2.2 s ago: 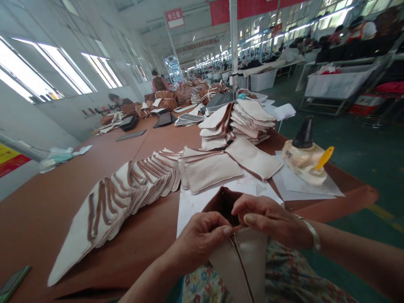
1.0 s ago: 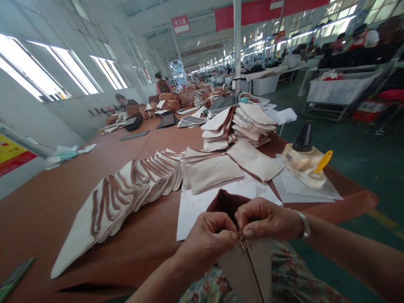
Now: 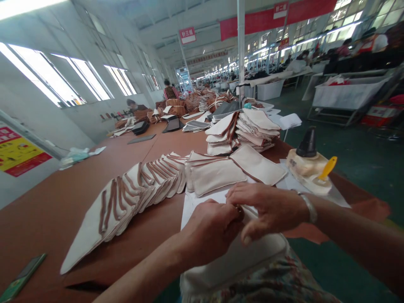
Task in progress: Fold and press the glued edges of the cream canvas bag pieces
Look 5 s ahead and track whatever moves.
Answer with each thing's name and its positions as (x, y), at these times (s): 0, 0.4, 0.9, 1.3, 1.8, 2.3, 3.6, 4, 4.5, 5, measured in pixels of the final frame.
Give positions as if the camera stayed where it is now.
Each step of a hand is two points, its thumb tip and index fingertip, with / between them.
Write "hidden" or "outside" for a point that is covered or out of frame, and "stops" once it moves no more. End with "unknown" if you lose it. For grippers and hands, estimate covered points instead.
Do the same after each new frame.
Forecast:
cream canvas pouch with brown lining: (237, 252) (225, 239) (242, 246) (246, 247) (247, 250) (249, 250) (252, 258) (254, 259) (255, 257) (249, 247)
left hand: (243, 227)/(237, 236) (194, 244)/(204, 231) (251, 254)/(237, 234) (244, 236)/(237, 236) (248, 236)/(236, 237) (241, 231)/(241, 238) (252, 237)/(246, 243) (243, 222)/(247, 245) (241, 245)/(246, 242) (238, 235)/(240, 233)
right hand: (239, 231)/(234, 215) (246, 203)/(244, 203) (239, 227)/(245, 228) (245, 222)/(253, 232) (244, 220)/(249, 229) (244, 229)/(247, 229) (257, 229)/(267, 240) (261, 239)/(264, 244) (262, 234)/(265, 239) (258, 215)/(247, 206)

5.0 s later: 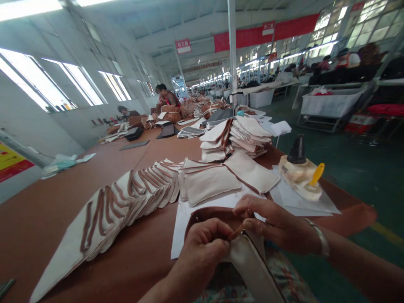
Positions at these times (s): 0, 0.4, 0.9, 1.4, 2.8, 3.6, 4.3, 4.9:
cream canvas pouch with brown lining: (243, 261) (215, 216) (216, 128) stops
cream canvas pouch with brown lining: (212, 184) (212, 184) (209, 181) (209, 190) (244, 291) (245, 282) (243, 284) (248, 288)
left hand: (230, 250)/(233, 247) (195, 230)/(195, 224) (205, 175)/(202, 169) (211, 182)/(210, 184) (230, 268)/(226, 263) (241, 262)/(236, 269) (232, 255)/(236, 259) (237, 260)/(237, 267)
right hand: (250, 227)/(240, 218) (209, 185)/(211, 188) (218, 158)/(218, 160) (247, 178)/(247, 179) (239, 252)/(237, 265) (246, 247)/(250, 250) (244, 249)/(239, 255) (242, 233)/(251, 254)

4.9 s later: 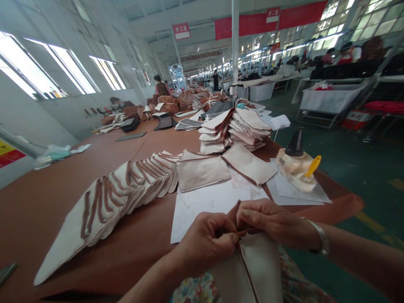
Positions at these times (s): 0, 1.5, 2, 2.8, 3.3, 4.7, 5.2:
cream canvas pouch with brown lining: (246, 265) (249, 266) (250, 266) (245, 233) (206, 252) (235, 246) (238, 247)
left hand: (235, 242)/(235, 248) (229, 233)/(232, 241) (226, 246)/(235, 242) (220, 259)/(213, 255) (227, 235)/(223, 248) (243, 236)/(233, 236) (241, 232)/(236, 238)
right hand: (241, 217)/(249, 236) (237, 229)/(242, 241) (243, 232)/(250, 243) (256, 203)/(263, 214) (217, 261)/(217, 236) (241, 222)/(245, 236) (239, 221)/(245, 233)

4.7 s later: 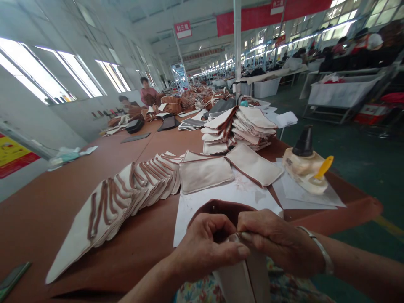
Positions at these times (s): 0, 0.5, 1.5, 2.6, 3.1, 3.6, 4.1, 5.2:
cream canvas pouch with brown lining: (239, 257) (241, 258) (247, 261) (249, 263) (237, 245) (200, 121) (220, 127) (220, 127)
cream canvas pouch with brown lining: (206, 174) (206, 174) (206, 174) (206, 174) (206, 174) (206, 174) (205, 174) (226, 266)
left hand: (246, 251)/(235, 249) (244, 246)/(239, 251) (236, 240)/(236, 249) (243, 244)/(238, 256) (222, 231)/(222, 242) (190, 187)/(192, 179) (209, 162)/(206, 158) outside/(205, 253)
right hand: (243, 236)/(248, 250) (242, 232)/(249, 247) (247, 237)/(245, 239) (256, 250)/(266, 256) (246, 237)/(232, 195) (217, 111)/(215, 116) (227, 187)/(227, 188) (218, 222)/(224, 225)

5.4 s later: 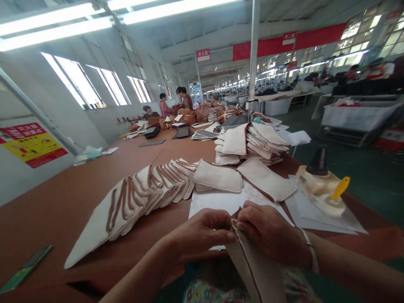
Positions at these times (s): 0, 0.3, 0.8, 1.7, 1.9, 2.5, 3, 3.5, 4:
cream canvas pouch with brown lining: (256, 265) (254, 266) (261, 262) (267, 264) (268, 265) (269, 267) (270, 269) (275, 267) (273, 263)
left hand: (235, 237)/(233, 237) (243, 240)/(240, 242) (246, 234)/(245, 244) (244, 233)/(248, 240) (245, 234)/(247, 242) (256, 235)/(256, 235) (256, 240)/(258, 246) (265, 234)/(256, 248) (264, 237)/(255, 248)
right hand: (243, 224)/(244, 229) (246, 229)/(251, 240) (249, 235)/(254, 236) (256, 233)/(255, 239) (258, 233)/(254, 240) (260, 238)/(264, 240) (268, 241)/(262, 243) (268, 218)/(266, 237) (271, 219)/(275, 244)

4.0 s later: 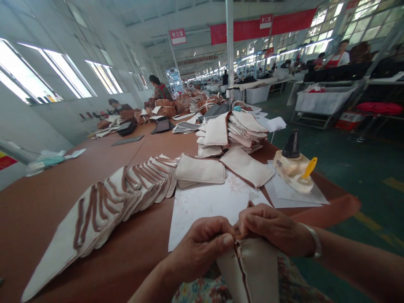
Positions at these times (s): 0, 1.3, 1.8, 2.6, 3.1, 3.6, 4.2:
cream canvas pouch with brown lining: (248, 263) (212, 264) (215, 242) (232, 245) (235, 247) (238, 249) (239, 253)
left hand: (237, 241)/(230, 252) (220, 227)/(206, 240) (213, 255)/(209, 248) (239, 240)/(228, 236) (236, 240)/(229, 241) (231, 236)/(231, 242) (237, 231)/(230, 241)
right hand: (245, 219)/(250, 242) (219, 221)/(223, 217) (228, 190)/(223, 185) (239, 228)/(242, 233) (236, 221)/(238, 232) (234, 232)/(239, 233) (244, 235)/(241, 243)

